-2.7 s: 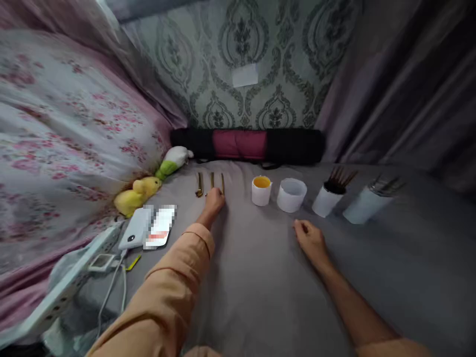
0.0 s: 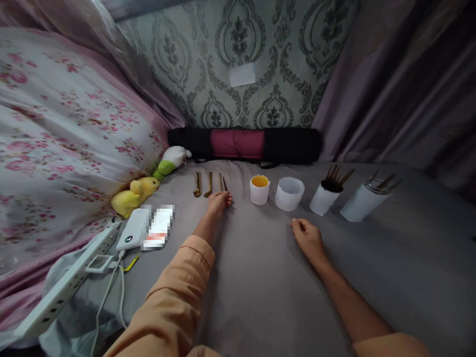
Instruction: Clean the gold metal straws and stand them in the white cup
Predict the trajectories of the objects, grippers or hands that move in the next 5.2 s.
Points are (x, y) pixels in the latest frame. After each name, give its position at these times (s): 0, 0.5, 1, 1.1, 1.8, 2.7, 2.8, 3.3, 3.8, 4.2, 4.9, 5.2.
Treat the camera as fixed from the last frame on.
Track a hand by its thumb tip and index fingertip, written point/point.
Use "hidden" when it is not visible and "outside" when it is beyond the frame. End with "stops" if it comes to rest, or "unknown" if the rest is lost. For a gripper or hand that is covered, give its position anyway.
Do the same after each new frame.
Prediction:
gold metal straw: (225, 186) (229, 190) (235, 195) (234, 195) (239, 194) (265, 192) (270, 194) (285, 209) (293, 214) (296, 220) stops
left hand: (229, 192)/(230, 194) (237, 199)/(237, 197) (244, 206)/(244, 204) (245, 206)/(245, 204) (252, 215)/(253, 210) (258, 224)/(263, 216) (259, 225)/(264, 217) (263, 231)/(270, 222) (267, 233)/(273, 226) (267, 234)/(274, 227) (265, 229)/(270, 223) (265, 226)/(267, 222)

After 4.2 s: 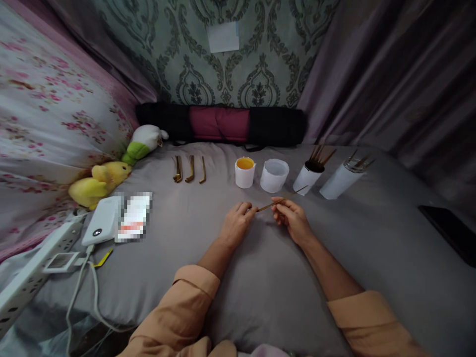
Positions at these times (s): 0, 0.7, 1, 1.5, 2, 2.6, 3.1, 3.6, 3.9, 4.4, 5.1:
gold metal straw: (281, 200) (282, 202) (284, 200) (287, 199) (287, 201) (282, 205) (283, 206) (284, 206) (284, 206) (293, 203) (347, 183)
right hand: (279, 205)/(273, 200) (279, 202)/(274, 201) (281, 202)/(276, 201) (284, 200)/(279, 200) (286, 201)/(279, 202) (293, 199)/(286, 199) (312, 193)/(302, 192) (319, 190)/(310, 191) (318, 191)/(310, 192) (331, 189)/(322, 192) (407, 162)/(393, 166)

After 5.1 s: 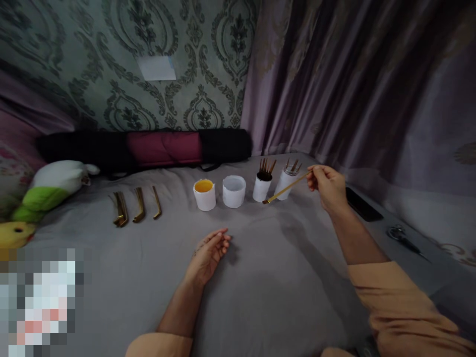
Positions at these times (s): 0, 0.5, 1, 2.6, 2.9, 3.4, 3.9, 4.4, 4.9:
gold metal straw: (287, 187) (305, 168) (319, 152) (303, 162) (301, 164) (297, 167) (297, 169) (297, 169) hidden
right hand: (315, 166)/(309, 170) (338, 147)/(329, 148) (350, 136)/(341, 135) (319, 144)/(313, 146) (312, 149)/(306, 152) (304, 157)/(300, 159) (303, 160)/(298, 161) (305, 160)/(301, 161) (311, 165)/(305, 166)

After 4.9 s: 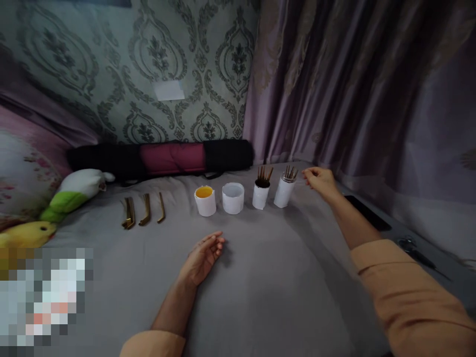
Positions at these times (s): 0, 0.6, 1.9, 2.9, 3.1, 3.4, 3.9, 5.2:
left hand: (218, 239)/(222, 233) (218, 239)/(221, 233) (216, 238)/(218, 235) (189, 222)/(188, 223) (175, 220)/(175, 220) (160, 220)/(162, 217) stops
right hand: (305, 171)/(301, 173) (301, 185)/(298, 189) (244, 217)/(243, 222) (240, 223)/(239, 228) stops

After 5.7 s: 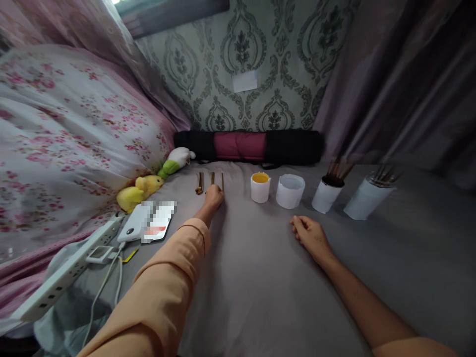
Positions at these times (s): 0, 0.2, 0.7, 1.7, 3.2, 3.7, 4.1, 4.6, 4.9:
gold metal straw: (222, 182) (222, 182) (222, 182) hidden (238, 192) (239, 192) (244, 178) (268, 185) (280, 191)

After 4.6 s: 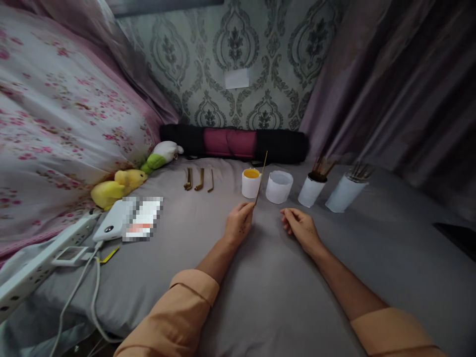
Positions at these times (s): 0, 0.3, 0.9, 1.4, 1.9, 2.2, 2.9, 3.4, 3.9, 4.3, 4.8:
gold metal straw: (261, 178) (272, 184) (287, 204) (290, 209) (290, 210) (292, 209) (290, 211) (292, 210) (290, 213) (292, 212) (287, 214)
left hand: (255, 211)/(259, 205) (256, 215)/(263, 208) (259, 222)/(268, 215) (261, 223)/(267, 216) (258, 215)/(263, 213) (259, 212)/(261, 212) (265, 218)/(269, 220) (267, 223)/(272, 222) stops
right hand: (286, 210)/(281, 213) (287, 210)/(280, 210) (283, 213)/(278, 208) (285, 211)/(279, 209) (285, 210)/(281, 209) (287, 210)/(282, 209) (287, 210)/(283, 210) (288, 211)/(283, 212) (289, 211)/(284, 212) (294, 209)/(289, 211) (305, 206)/(297, 208)

